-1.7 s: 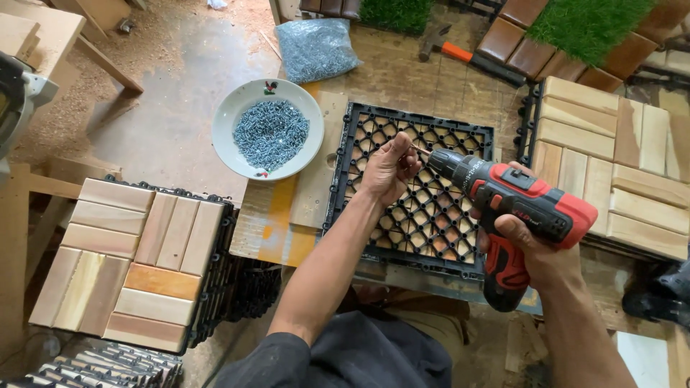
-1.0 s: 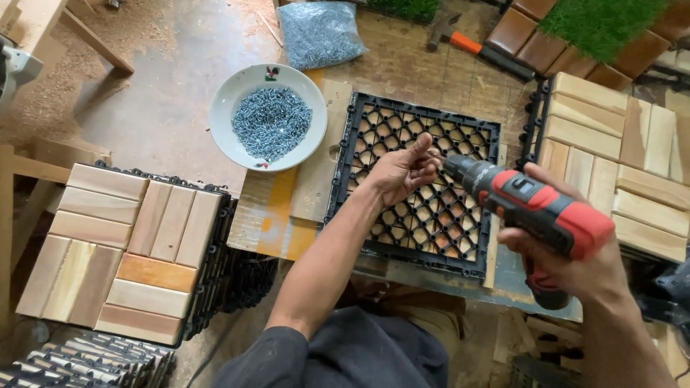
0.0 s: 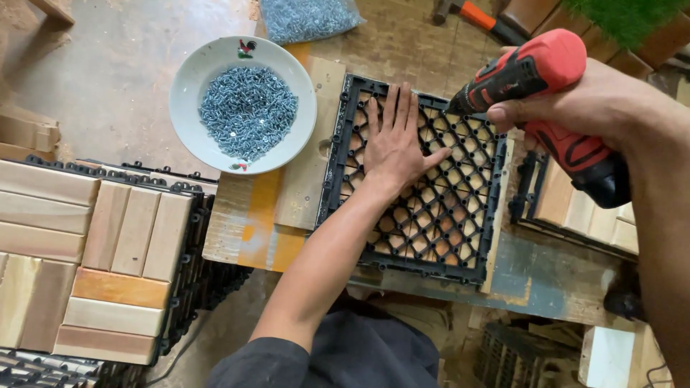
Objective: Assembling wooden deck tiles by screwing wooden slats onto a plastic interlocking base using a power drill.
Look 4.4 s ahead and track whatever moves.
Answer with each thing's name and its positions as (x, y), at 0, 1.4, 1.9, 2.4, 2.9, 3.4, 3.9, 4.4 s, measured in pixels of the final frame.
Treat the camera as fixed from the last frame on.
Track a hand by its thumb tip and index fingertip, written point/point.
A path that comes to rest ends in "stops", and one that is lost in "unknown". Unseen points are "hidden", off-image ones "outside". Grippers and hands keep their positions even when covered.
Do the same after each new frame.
red and black cordless drill: (534, 92) (574, 138) (539, 213) (548, 240) (548, 251) (561, 258) (619, 216) (611, 134)
small silver screw: hidden hidden hidden (384, 125) (452, 147) (467, 149) (498, 140) (501, 122)
left hand: (453, 151)/(414, 89) (438, 147)/(426, 103) (270, 121)/(266, 121) (387, 128)/(371, 103) (450, 131)/(451, 142) (462, 138)/(468, 148) (484, 127)/(474, 137) (484, 157)/(453, 94)
right hand: (490, 117)/(490, 95) (538, 143)/(559, 118) (523, 230)/(523, 177) (519, 256)/(523, 226) (526, 279)/(545, 231) (524, 272)/(567, 213) (578, 235)/(587, 210) (583, 158)/(577, 157)

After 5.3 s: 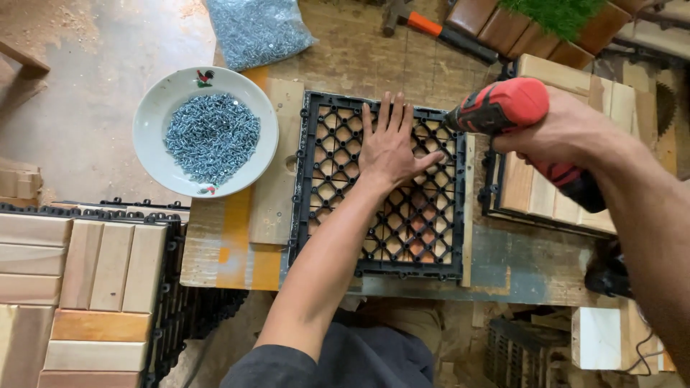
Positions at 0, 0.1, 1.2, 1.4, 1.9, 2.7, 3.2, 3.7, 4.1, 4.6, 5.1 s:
red and black cordless drill: (512, 116) (523, 127) (539, 243) (545, 253) (563, 258) (563, 173) (558, 144) (517, 170) (564, 232) (518, 263) (520, 280)
small silver screw: hidden hidden (443, 154) (450, 160) (465, 161) (461, 156) hidden hidden hidden hidden hidden
left hand: (444, 155)/(412, 101) (436, 141)/(417, 99) (438, 147)/(443, 145) (446, 152)/(453, 155) (460, 155)/(470, 159) (465, 184)/(430, 118) (463, 184)/(428, 119) (456, 178)/(433, 124) (239, 146)/(209, 135) (263, 137)/(242, 132) (397, 182)/(406, 180)
right hand: (504, 146)/(491, 120) (507, 160)/(497, 124) (505, 252)/(512, 239) (508, 260)/(516, 252) (525, 267)/(568, 215) (533, 195)/(536, 194) (531, 174)/(552, 185) (525, 204)/(484, 150) (532, 250)/(544, 223) (489, 275)/(495, 257) (484, 295)/(489, 289)

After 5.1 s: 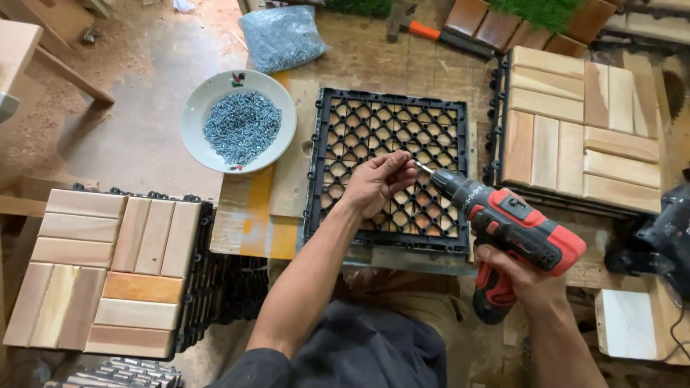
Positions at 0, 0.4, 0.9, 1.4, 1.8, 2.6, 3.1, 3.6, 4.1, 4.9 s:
red and black cordless drill: (514, 230) (532, 232) (576, 205) (545, 156) (531, 136) (576, 134) (546, 152) (559, 169) (560, 204) (570, 150)
black plastic grid base on wooden slats: (388, 169) (388, 169) (388, 169) (388, 169) (388, 169) (390, 128) stops
small silver screw: (413, 162) (427, 172) (456, 158) (456, 150) hidden hidden hidden hidden hidden hidden
small silver screw: hidden hidden hidden hidden hidden hidden hidden hidden (452, 139) (470, 130)
left hand: (400, 157)/(408, 156) (421, 168)/(429, 173) (453, 150)/(460, 172) (467, 187)/(434, 122) (466, 190)/(433, 127) (442, 205)/(426, 139) (255, 129)/(233, 122) (256, 113)/(253, 114) (442, 130)/(448, 138) (457, 169)/(426, 114)
right hand: (481, 247)/(486, 242) (504, 256)/(517, 192) (543, 227)/(545, 208) (528, 181)/(527, 184) (522, 167)/(535, 174) (541, 156)/(550, 139) (521, 175)/(526, 158) (526, 187)/(535, 176) (526, 219)/(534, 209) (542, 174)/(551, 141)

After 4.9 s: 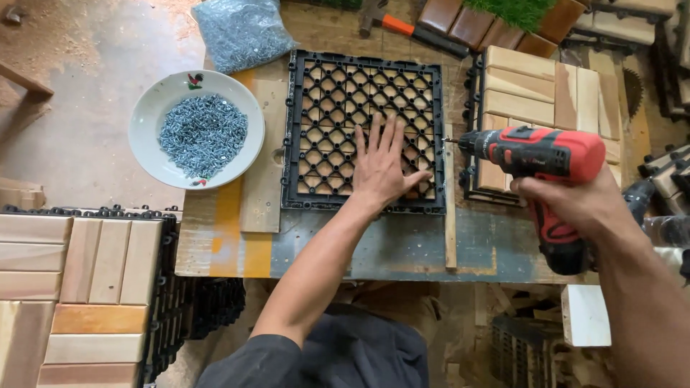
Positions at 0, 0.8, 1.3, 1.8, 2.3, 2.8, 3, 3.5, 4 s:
red and black cordless drill: (544, 164) (528, 133) (510, 123) (490, 137) (515, 159) (509, 187) (505, 190) (513, 193) (510, 151)
small silver screw: (446, 140) (432, 136) hidden hidden hidden hidden hidden hidden hidden
small silver screw: hidden hidden hidden hidden hidden (378, 128) (397, 137) (410, 138) (413, 142)
left hand: (433, 175)/(401, 118) (438, 180)/(400, 121) (436, 178)/(400, 121) (339, 128)/(328, 105) (207, 140)/(206, 141) (370, 135)/(374, 127) (391, 126)/(403, 131) (403, 129)/(411, 138) (417, 165)/(383, 113)
right hand: (518, 189)/(526, 153) (504, 161)/(508, 145) (493, 152)/(497, 153) (487, 170)/(472, 142) (498, 191)/(494, 150) (484, 209)/(480, 188) (475, 213)/(477, 203) (481, 221)/(490, 153) (489, 174)/(484, 159)

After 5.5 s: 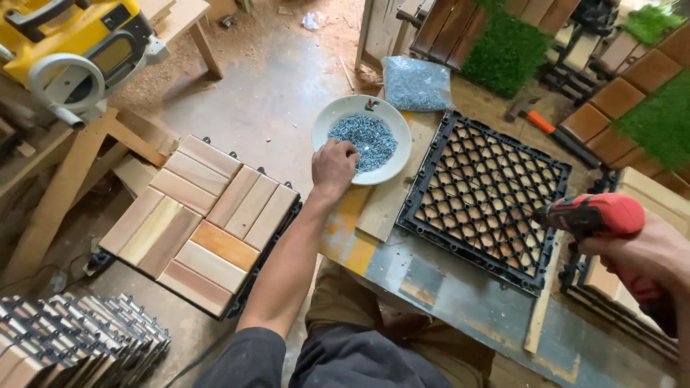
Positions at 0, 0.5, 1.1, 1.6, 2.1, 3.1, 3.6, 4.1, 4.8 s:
red and black cordless drill: (598, 221) (630, 267) (600, 272) (619, 259) (599, 231) (560, 211) (609, 256) (611, 281) (620, 268)
small silver screw: hidden hidden (507, 196) (520, 203) (512, 202) hidden hidden hidden hidden
small silver screw: hidden hidden hidden hidden hidden hidden hidden (464, 160) (516, 197)
left hand: (359, 153)/(356, 155) (410, 137)/(412, 132) (502, 192)/(506, 197) (507, 185)/(498, 186) (503, 242)/(486, 177) (477, 186)/(472, 156) (358, 146)/(354, 148) (464, 159)/(458, 158) (513, 188)/(512, 196)
right hand: (586, 249)/(570, 214) (592, 276)/(603, 267) (563, 282)/(571, 266) (586, 277)/(592, 235) (575, 249)/(570, 223) (568, 238)/(530, 193) (578, 272)/(591, 223) (578, 291)/(592, 255) (588, 278)/(609, 234)

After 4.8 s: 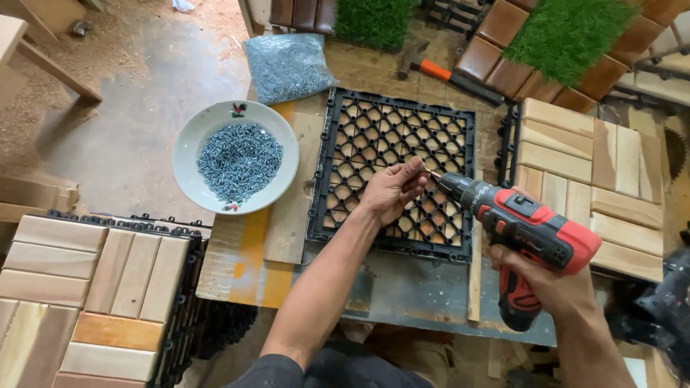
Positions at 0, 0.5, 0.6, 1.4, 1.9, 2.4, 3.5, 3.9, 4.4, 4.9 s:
red and black cordless drill: (530, 232) (528, 220) (530, 201) (496, 137) (469, 158) (488, 226) (512, 204) (500, 121) (480, 93) (462, 99)
small silver screw: hidden hidden hidden hidden hidden hidden (417, 164) (413, 125) hidden hidden
left hand: (419, 162)/(422, 168) (426, 157)/(428, 179) (417, 155)/(399, 136) (427, 187)/(396, 134) (338, 153)/(333, 135) (235, 157)/(236, 160) (399, 152)/(397, 157) (424, 168)/(385, 118) stops
right hand: (502, 253)/(516, 194) (504, 251)/(511, 176) (505, 228)/(513, 163) (480, 171)/(479, 160) (467, 192)/(449, 159) (463, 250)/(470, 218) (486, 231)/(501, 162) (477, 148)/(475, 132) (470, 125)/(467, 117) (462, 133)/(447, 115)

